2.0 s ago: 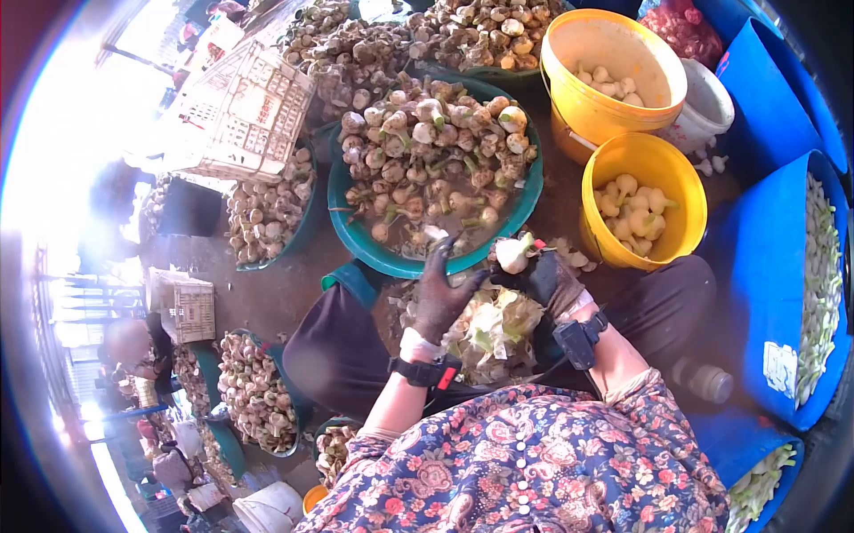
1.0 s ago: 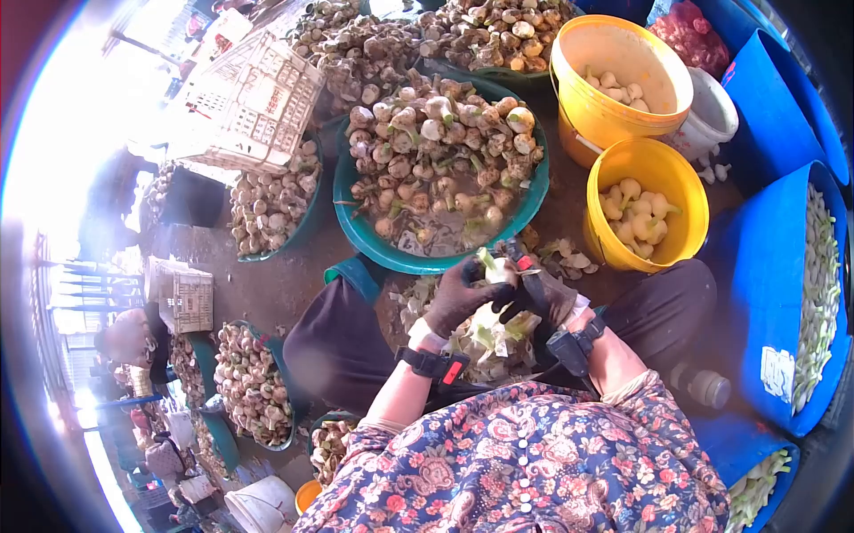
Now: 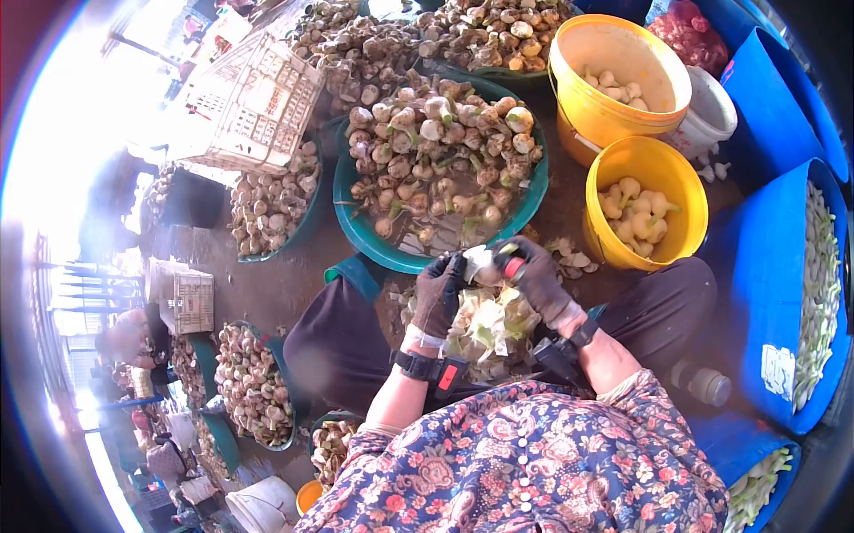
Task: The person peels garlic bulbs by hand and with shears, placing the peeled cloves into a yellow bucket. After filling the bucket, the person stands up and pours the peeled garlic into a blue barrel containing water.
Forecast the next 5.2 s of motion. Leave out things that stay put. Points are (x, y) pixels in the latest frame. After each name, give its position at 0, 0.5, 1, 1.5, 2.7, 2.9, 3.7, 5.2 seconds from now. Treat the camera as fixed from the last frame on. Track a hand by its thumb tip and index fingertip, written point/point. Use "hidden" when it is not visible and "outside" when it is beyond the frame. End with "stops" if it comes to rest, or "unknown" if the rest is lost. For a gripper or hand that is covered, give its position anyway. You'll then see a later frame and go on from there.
small knife with red and black handle: (511, 266) (539, 242) (527, 252) (522, 257) (559, 222) (545, 226) (531, 261) (546, 240)
garlic bulb: (487, 268) (507, 243) (498, 250) (498, 252) hidden hidden hidden hidden
garlic bulb: (492, 216) (492, 216) (492, 216) (492, 216) (501, 215) (508, 218) (500, 269) (515, 250)
left hand: (460, 256)/(467, 257) (497, 268)/(487, 256) (486, 256)/(486, 253) (491, 265)/(480, 245) (506, 231)/(486, 213) (503, 204)/(501, 200) (514, 293)/(503, 254) (475, 347)/(473, 322)
right hand: (498, 258)/(496, 251) (521, 232)/(510, 236) (519, 241)/(513, 260) (515, 240)/(512, 263) (550, 207)/(535, 215) (542, 211)/(530, 226) (520, 256)/(513, 264) (538, 230)/(534, 239)

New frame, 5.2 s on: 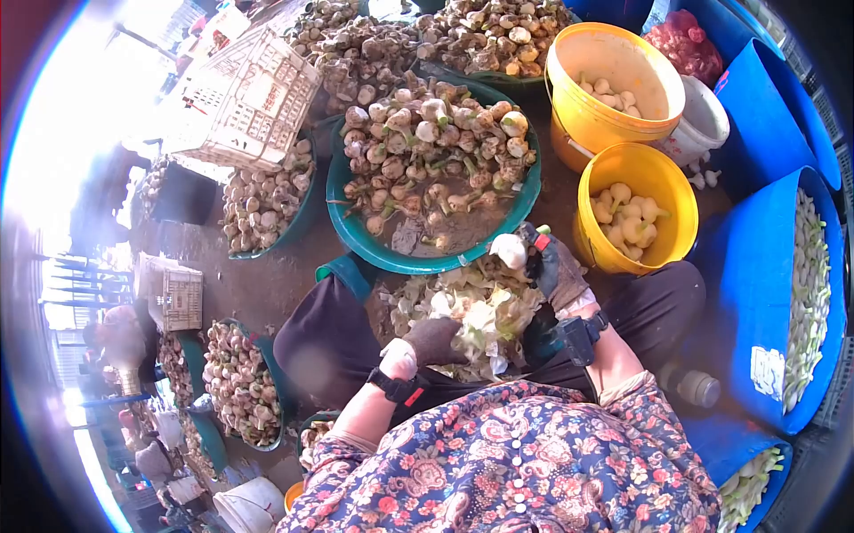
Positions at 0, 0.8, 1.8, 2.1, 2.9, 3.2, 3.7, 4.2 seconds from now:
small knife with red and black handle: (539, 241) (537, 242) (505, 253) (519, 254) (519, 254) (540, 242) (533, 245) (528, 251)
garlic bulb: (443, 241) (443, 241) (489, 257) (490, 257) (498, 256) (516, 251) (510, 257) (503, 253)
left hand: (466, 347)/(465, 322) (468, 336)/(471, 333) (499, 273)/(490, 238) (508, 284)/(490, 247) (452, 252)/(464, 243) (494, 315)/(505, 293) (472, 273)/(476, 277) (498, 252)/(498, 269)
right hand: (531, 232)/(527, 241) (530, 227)/(519, 252) (500, 245)/(505, 247) (510, 244)/(497, 252) (504, 259)/(504, 241) (535, 235)/(513, 236) (517, 242)/(508, 245) (520, 244)/(500, 253)

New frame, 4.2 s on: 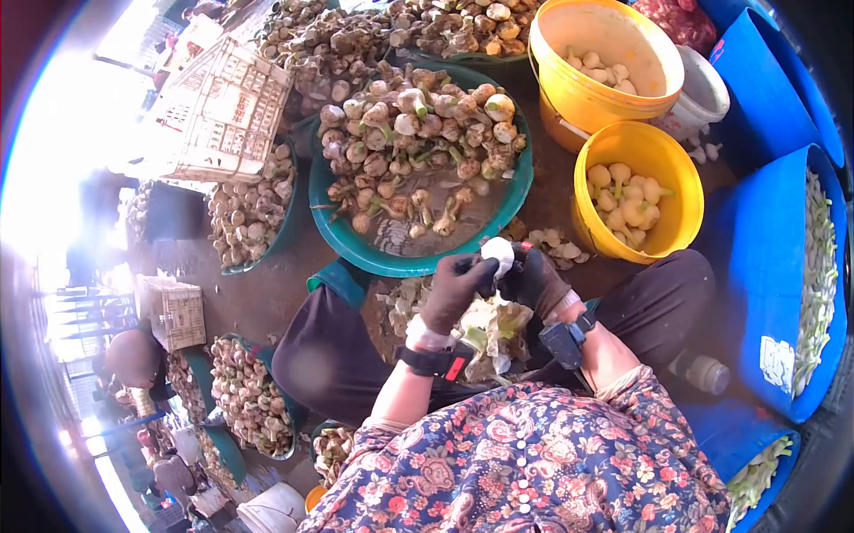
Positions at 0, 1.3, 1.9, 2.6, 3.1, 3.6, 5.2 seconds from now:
small knife with red and black handle: (523, 248) (506, 241) (521, 244) (496, 282) (529, 235) (566, 196) (509, 271)
garlic bulb: (443, 227) (484, 245) (498, 259) (481, 259) (507, 250) (615, 165) hidden
left hand: (489, 259)/(491, 276) (502, 264)/(484, 235) (510, 284)/(485, 239) (443, 254)/(459, 250) (410, 342)/(426, 342) (475, 220)/(461, 218) (460, 256)/(470, 250)
right hand: (514, 241)/(493, 253) (494, 229)/(507, 244) (509, 242)/(493, 247) (482, 273)/(475, 245) (522, 225)/(513, 242) (611, 179)/(558, 171) (491, 269)/(474, 245)

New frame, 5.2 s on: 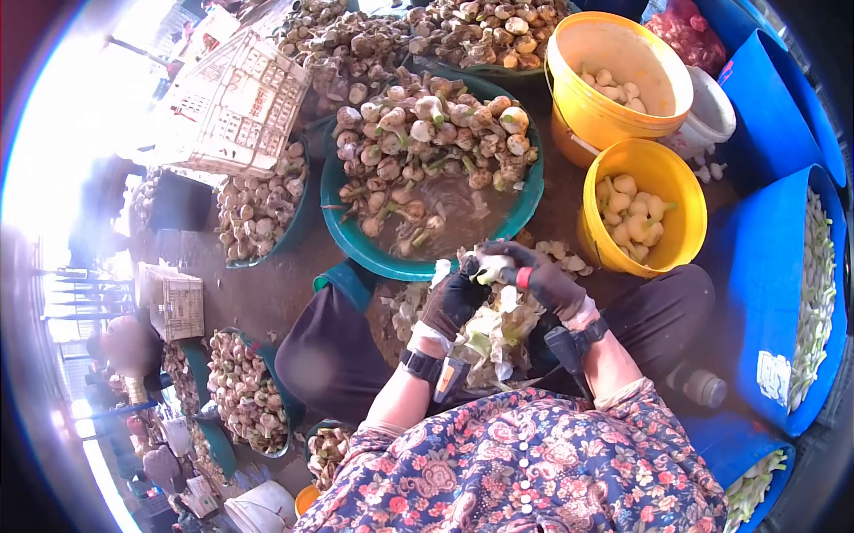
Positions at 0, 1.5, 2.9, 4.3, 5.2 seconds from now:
small knife with red and black handle: (519, 277) (560, 196) (519, 253) (512, 281) (524, 248)
garlic bulb: (494, 268) (573, 128) hidden hidden hidden
garlic bulb: hidden hidden (501, 261) (484, 269) (500, 259)
left hand: (471, 262)/(480, 256) (422, 244)/(400, 227) (498, 270)/(475, 232) (478, 275)/(481, 265) (502, 274)/(486, 255)
right hand: (503, 274)/(486, 251) (606, 169)/(563, 169) (504, 249)/(494, 262) (492, 277)/(483, 257) (516, 239)/(514, 251)

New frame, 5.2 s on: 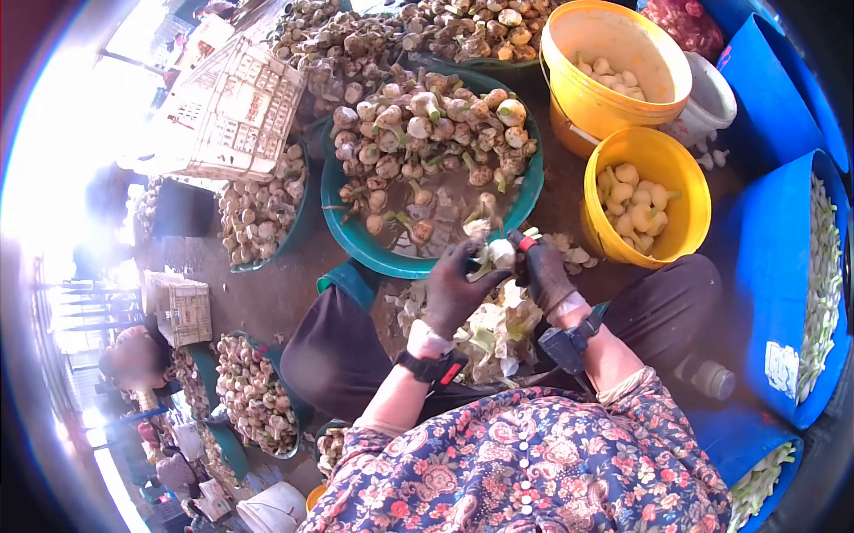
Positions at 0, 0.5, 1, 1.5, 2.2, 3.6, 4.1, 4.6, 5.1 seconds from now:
small knife with red and black handle: (524, 243) (547, 236) (527, 243) (523, 245) (540, 234) (525, 243) (523, 264) (540, 234) (536, 235)
garlic bulb: (500, 255) (527, 240) (507, 255) (500, 248) (514, 238) hidden hidden hidden hidden
garlic bulb: (487, 204) (487, 204) (487, 204) (487, 204) (487, 204) (506, 254) (491, 255) (512, 244) (505, 239)
left hand: (502, 270)/(486, 251) (490, 334)/(484, 321) (508, 263)/(506, 254) (504, 256)/(497, 270) (475, 247)/(457, 225) (505, 266)/(471, 221) (472, 256)/(478, 252) (476, 303)/(482, 295) (495, 258)/(482, 250)
right hand: (516, 233)/(515, 245) (537, 231)/(523, 237) (521, 235)/(515, 255) (517, 230)/(515, 248) (542, 219)/(523, 222) (516, 230)/(500, 250) (504, 256)/(490, 241) (529, 227)/(525, 235) (530, 222)/(525, 239)

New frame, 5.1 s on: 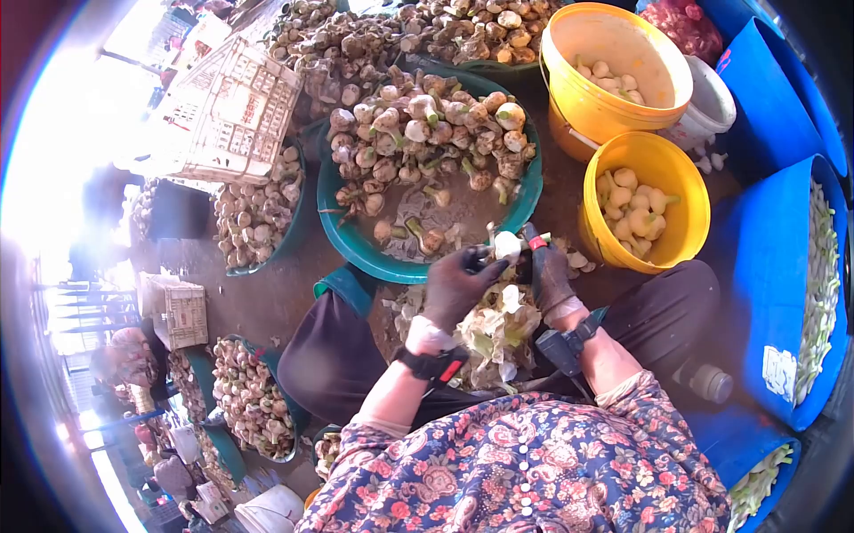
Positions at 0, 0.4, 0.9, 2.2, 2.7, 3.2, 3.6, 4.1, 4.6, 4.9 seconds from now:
small knife with red and black handle: (535, 241) (535, 244) (557, 225) (513, 279) (523, 261) (508, 301) (536, 254) (570, 231) (529, 250) (517, 253)
garlic bulb: (506, 247) (502, 243) (520, 217) hidden hidden hidden hidden hidden hidden hidden
garlic bulb: (431, 241) (431, 241) hidden (489, 285) (497, 282) (484, 280) (504, 270) (535, 237) hidden hidden
garlic bulb: (383, 231) (383, 231) (383, 231) (383, 231) (383, 231) (383, 231) (383, 231) (383, 231) (454, 242) (490, 248)
left hand: (495, 265)/(481, 256) (475, 256)/(472, 259) (444, 243)/(422, 248) (499, 310)/(485, 266) (503, 300)/(473, 246) (460, 272)/(472, 270) (458, 292)/(469, 290) (422, 328)/(430, 301) (429, 247)/(424, 236) (504, 261)/(495, 240)
right hand: (530, 228)/(524, 245) (525, 231)/(520, 244) (546, 215)/(532, 220) (504, 267)/(511, 281) (510, 253)/(503, 275) (487, 303)/(490, 251) (525, 250)/(517, 244) (567, 220)/(550, 218) (522, 232)/(512, 247) (508, 246)/(514, 259)

